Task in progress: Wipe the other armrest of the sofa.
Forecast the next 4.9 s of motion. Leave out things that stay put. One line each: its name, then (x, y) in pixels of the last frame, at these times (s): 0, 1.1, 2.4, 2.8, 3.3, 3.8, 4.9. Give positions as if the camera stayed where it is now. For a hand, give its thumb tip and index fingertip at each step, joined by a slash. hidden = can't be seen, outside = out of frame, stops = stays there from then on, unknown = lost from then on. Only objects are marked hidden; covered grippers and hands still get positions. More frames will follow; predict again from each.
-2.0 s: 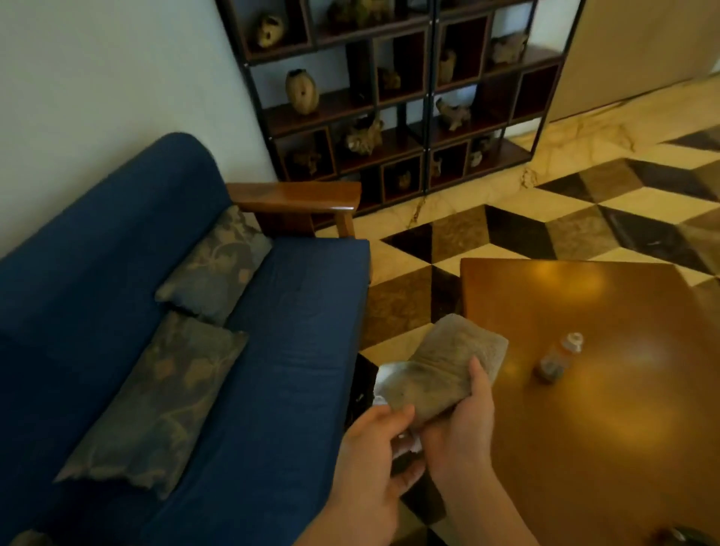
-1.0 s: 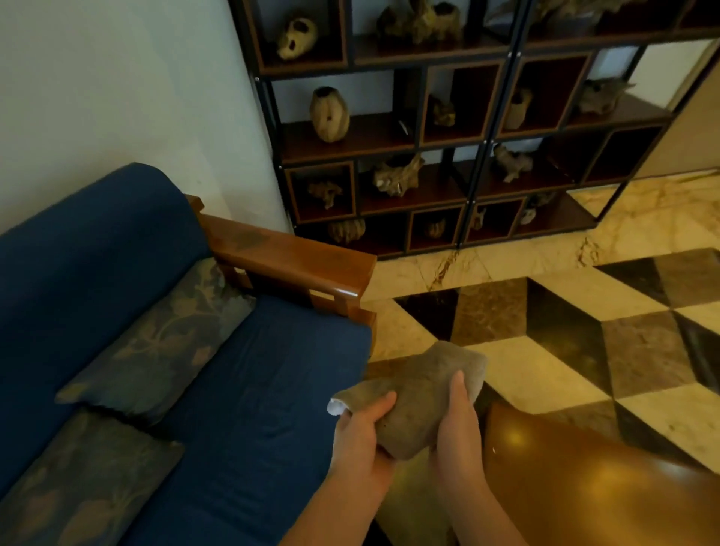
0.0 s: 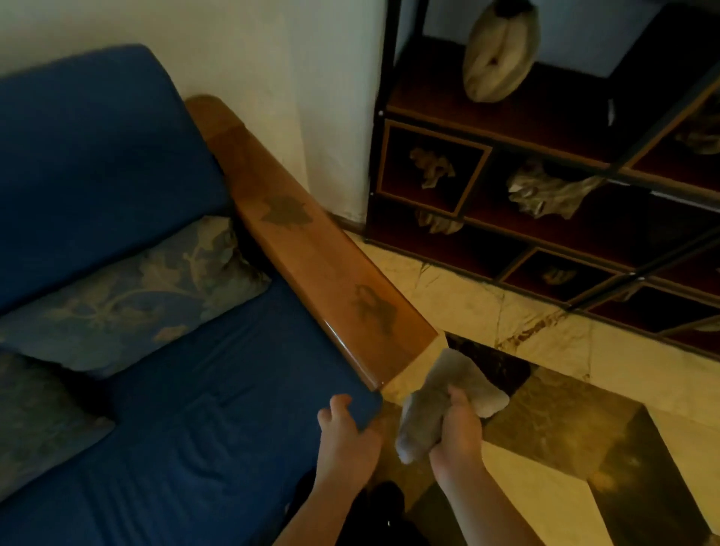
grey towel: (443, 400) (354, 265) (372, 338) (348, 258) (293, 202) (281, 196) (278, 200)
left hand: (376, 413)/(348, 391) (307, 263)/(295, 261) (311, 290)/(309, 291) (282, 260)/(274, 252) (290, 261)/(250, 238) (289, 257)/(247, 231) (286, 251)/(248, 232)
right hand: (446, 386)/(437, 387) (336, 266)/(351, 246) (362, 372)/(342, 343) (332, 256)/(348, 233) (277, 193)/(293, 176) (264, 199)/(274, 172) (263, 206)/(261, 195)

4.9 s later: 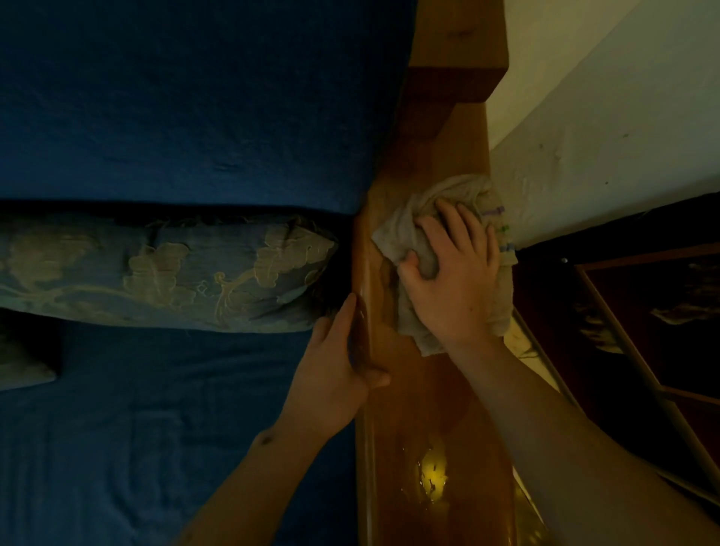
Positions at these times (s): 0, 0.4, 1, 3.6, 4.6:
grey towel: (443, 257) (472, 298) (458, 224) outside (438, 278)
left hand: (390, 372)/(352, 287) (373, 355)/(353, 307) (374, 353)/(355, 306) outside (386, 437)/(373, 331)
right hand: (410, 250)/(420, 219) (466, 281)/(489, 258) (461, 202)/(457, 171) outside (418, 276)/(442, 238)

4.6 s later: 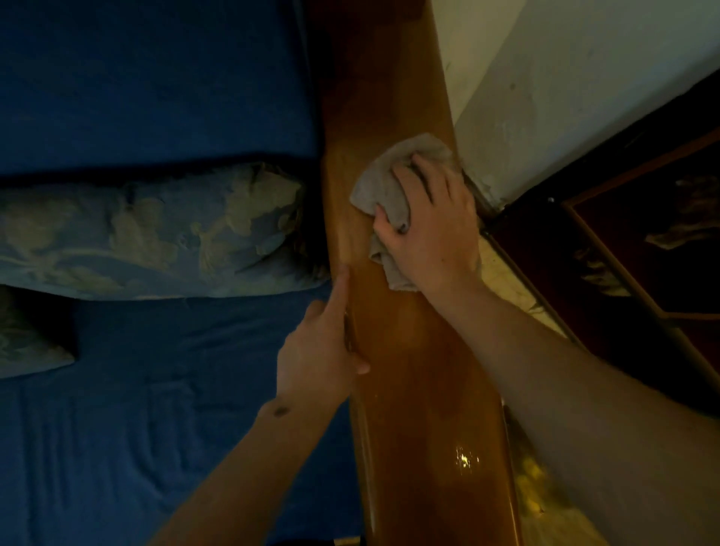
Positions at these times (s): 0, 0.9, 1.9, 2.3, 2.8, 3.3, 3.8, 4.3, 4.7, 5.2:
grey towel: (403, 205) (413, 428) (412, 211) (378, 115) (393, 334) outside outside outside hidden hidden
left hand: (370, 366)/(344, 261) (381, 512)/(366, 434) (377, 364)/(340, 270) (370, 353)/(328, 263) (355, 392)/(350, 349) outside outside outside unknown
right hand: (382, 204)/(401, 166) (393, 450)/(406, 408) (392, 206)/(413, 171) (358, 114)/(375, 85) (375, 349)/(383, 307) outside outside outside unknown

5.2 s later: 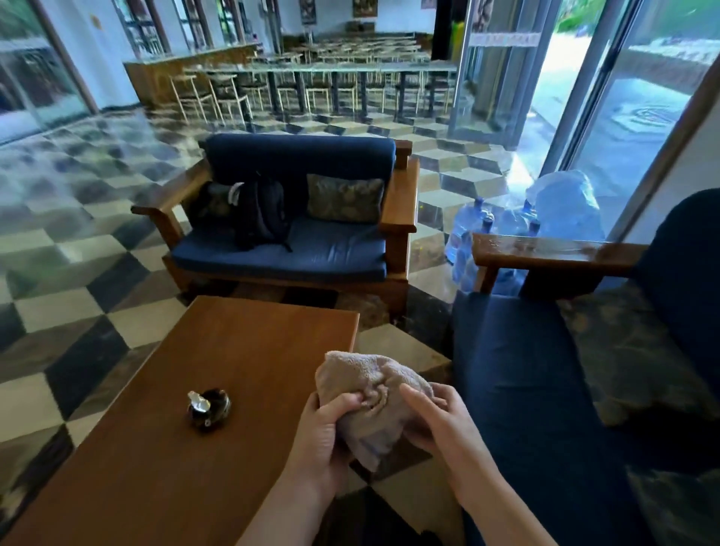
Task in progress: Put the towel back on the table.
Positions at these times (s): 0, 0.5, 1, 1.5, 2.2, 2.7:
grey towel: (371, 400) (337, 284) (274, 273) (217, 271) (235, 277) (257, 310)
left hand: (368, 403)/(360, 384) (337, 278)/(332, 276) (275, 269)/(269, 274) (219, 268)/(210, 279) (240, 273)/(243, 284) (259, 302)/(268, 313)
right hand: (398, 387)/(411, 386) (349, 278)/(352, 287) (276, 265)/(282, 268) (215, 263)/(217, 268) (231, 269)/(225, 267) (251, 304)/(249, 305)

